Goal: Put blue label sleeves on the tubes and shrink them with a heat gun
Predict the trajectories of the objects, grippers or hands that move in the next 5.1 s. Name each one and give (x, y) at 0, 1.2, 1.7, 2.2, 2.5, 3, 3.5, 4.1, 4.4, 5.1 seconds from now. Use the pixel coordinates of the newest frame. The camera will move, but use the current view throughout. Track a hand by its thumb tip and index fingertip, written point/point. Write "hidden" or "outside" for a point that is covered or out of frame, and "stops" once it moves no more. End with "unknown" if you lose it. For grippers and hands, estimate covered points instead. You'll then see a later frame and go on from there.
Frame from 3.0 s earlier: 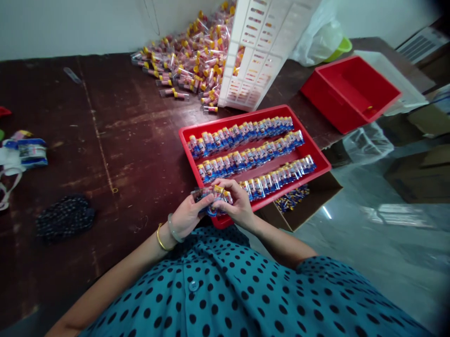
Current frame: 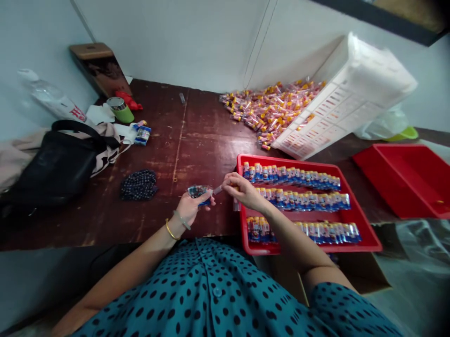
stack of blue label sleeves: (198, 194) (211, 200) (230, 205) (240, 204) (241, 212) (251, 206) (238, 197) (235, 196) (234, 198) (230, 196)
pink tube with yellow cap: (219, 188) (250, 190) (253, 205) (277, 206) (370, 203) hidden hidden hidden hidden hidden
pink tube with yellow cap: (236, 202) (254, 199) (255, 222) (272, 220) (269, 217) (264, 212) (260, 209) (259, 206) (262, 201) (259, 190)
left hand: (214, 193)/(211, 193) (229, 207)/(221, 206) (243, 207)/(243, 206) (253, 205)/(252, 204) (253, 211)/(250, 216) (264, 216)/(260, 212) (255, 205)/(246, 197) (248, 199)/(244, 198) (246, 202)/(242, 201) (247, 208)/(237, 204)
right hand: (226, 188)/(223, 190) (242, 185)/(241, 178) (239, 215)/(241, 204) (264, 206)/(262, 206) (343, 199)/(341, 204) (328, 208)/(327, 213) (245, 199)/(248, 201) (246, 195)/(248, 200) (249, 195)/(253, 199) (267, 187)/(261, 179)

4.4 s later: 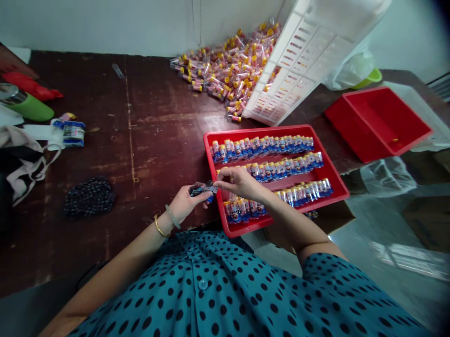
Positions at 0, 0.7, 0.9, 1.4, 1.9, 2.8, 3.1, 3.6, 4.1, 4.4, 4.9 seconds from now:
stack of blue label sleeves: (200, 191) (194, 190) (197, 191) (204, 195) (210, 196) (219, 192) (218, 191) (218, 193) (222, 198) (209, 197) (191, 194)
pink tube with yellow cap: (229, 188) (224, 176) (226, 172) (226, 185) (222, 197) (234, 194) (233, 194) (233, 195) (245, 193) (312, 186) hidden
left hand: (213, 193)/(210, 191) (215, 199)/(204, 196) (217, 199)/(206, 198) (224, 206)/(214, 205) (224, 195)/(225, 193) (236, 193)/(237, 190) (235, 195)/(236, 193) (235, 196)/(235, 193) (236, 195)/(238, 194) (224, 196)/(223, 197) unknown
right hand: (214, 184)/(221, 187) (230, 172)/(224, 164) (233, 168)/(226, 159) (233, 175)/(228, 167) (222, 201)/(225, 192) (228, 216)/(245, 176) (227, 216)/(242, 176) (226, 216)/(237, 180) (259, 186)/(247, 184) (313, 183)/(314, 185) (230, 111)/(226, 106)

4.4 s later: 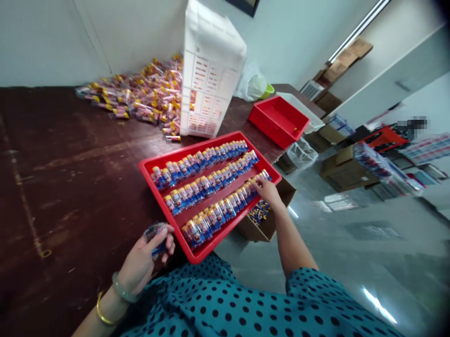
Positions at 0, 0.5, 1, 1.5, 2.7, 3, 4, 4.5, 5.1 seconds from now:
stack of blue label sleeves: (157, 238) (132, 244) (106, 252) (76, 260) (69, 275) (98, 272) (98, 264) (107, 264) (129, 257)
pink tube with yellow cap: hidden hidden (138, 141) (106, 217) (115, 234) (118, 241) (133, 221) (125, 235) (146, 235)
pink tube with yellow cap: hidden hidden hidden hidden hidden hidden (151, 218) (143, 226) (162, 235)
right hand: (256, 182)/(257, 183) (165, 139)/(160, 135) (133, 146)/(134, 144) (95, 232)/(93, 221) (107, 244)/(114, 239) (101, 260)/(113, 256) (135, 208)/(141, 201) (123, 225)/(131, 215) (141, 231)/(151, 224)

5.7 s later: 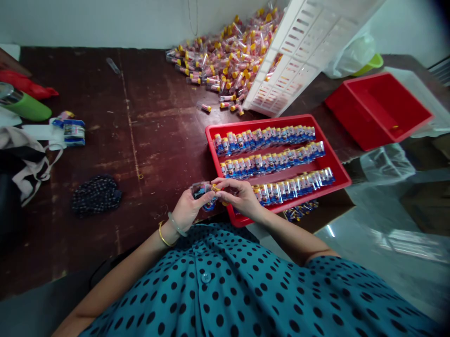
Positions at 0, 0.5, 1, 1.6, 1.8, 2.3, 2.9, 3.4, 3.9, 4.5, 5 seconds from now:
stack of blue label sleeves: (201, 191) (210, 191) (220, 198) (203, 186) (201, 185) (193, 188) (199, 193) (211, 193) (214, 193) (208, 193) (188, 185)
pink tube with yellow cap: (212, 195) (243, 183) (318, 175) hidden hidden hidden hidden hidden hidden hidden hidden
pink tube with yellow cap: hidden hidden hidden (233, 175) (222, 174) (237, 164) (227, 181) (225, 190) (227, 193) (329, 173) hidden
left hand: (216, 192)/(214, 186) (223, 187)/(225, 185) (231, 194)/(232, 198) (223, 185)/(217, 186) (220, 184)/(212, 184) (214, 192)/(206, 195) (220, 201)/(213, 203) (225, 192)/(224, 193) (230, 193)/(229, 192) (219, 189)/(218, 192) (196, 177)/(201, 184)
right hand: (217, 195)/(215, 192) (255, 171)/(253, 169) (316, 171)/(320, 167) (230, 181)/(226, 177) (222, 181)/(222, 181) (237, 166)/(235, 159) (230, 178)/(226, 167) (225, 197)/(227, 182) (229, 194)/(230, 187) (328, 165)/(329, 162) (234, 110)/(230, 110)

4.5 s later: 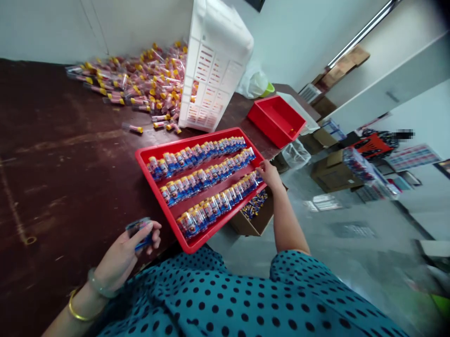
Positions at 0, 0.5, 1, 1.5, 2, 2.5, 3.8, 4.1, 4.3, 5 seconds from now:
stack of blue label sleeves: (141, 234) (111, 233) (46, 242) (36, 240) (37, 257) (69, 248) (82, 251) (86, 248) (82, 252) (119, 236)
pink tube with yellow cap: (136, 129) (136, 129) (121, 131) (91, 187) (92, 218) (110, 213) (126, 202) (130, 200) (126, 213) (143, 225)
pink tube with yellow cap: hidden hidden hidden (107, 177) (106, 216) (122, 213) (149, 194) (147, 194) (144, 199) (165, 224)
left hand: (155, 224)/(158, 227) (121, 220)/(133, 225) (57, 225)/(79, 222) (58, 225)/(73, 222) (79, 239)/(69, 238) (103, 239)/(102, 229) (120, 244)/(109, 247) (120, 245)/(111, 248) (117, 247)/(115, 247) (139, 230)/(138, 221)
right hand: (256, 168)/(257, 165) (164, 133)/(161, 133) (124, 131)/(128, 128) (99, 184)/(90, 188) (70, 239)/(87, 234) (94, 234)/(104, 230) (124, 200)/(131, 199) (128, 190)/(129, 182) (120, 207)/(124, 198) (143, 231)/(142, 222)

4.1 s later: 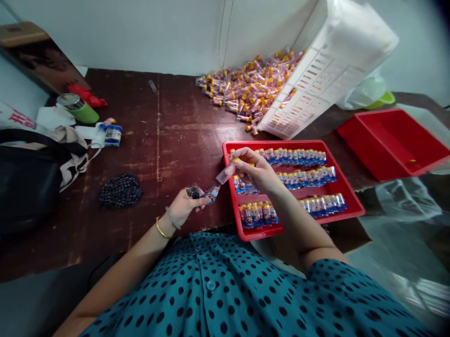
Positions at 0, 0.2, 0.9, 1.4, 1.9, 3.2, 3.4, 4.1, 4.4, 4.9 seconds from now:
stack of blue label sleeves: (195, 193) (194, 194) (212, 194) (213, 195) (221, 196) (218, 191) (213, 192) (220, 196) (225, 197) (227, 197)
pink tube with yellow cap: (227, 172) (222, 181) (226, 194) (227, 195) (346, 169) hidden hidden hidden hidden hidden
pink tube with yellow cap: (245, 172) (241, 175) (243, 201) (245, 200) hidden (243, 186) (246, 178) (237, 185) (238, 199) (239, 197)
left hand: (212, 201)/(204, 200) (213, 200)/(207, 201) (226, 196)/(223, 190) (229, 198)/(225, 192) (233, 195)/(230, 197) (230, 194)/(225, 195) (228, 197)/(219, 195) (236, 203)/(227, 201) (239, 199)/(240, 195) (241, 198)/(241, 194)
right hand: (237, 164)/(234, 159) (228, 174)/(227, 169) (228, 198)/(228, 192) (232, 198)/(230, 196) (336, 170)/(343, 163) (232, 181)/(235, 184) (247, 171)/(244, 164) (240, 178)/(245, 173) (238, 199)/(242, 194) (239, 197)/(241, 195)

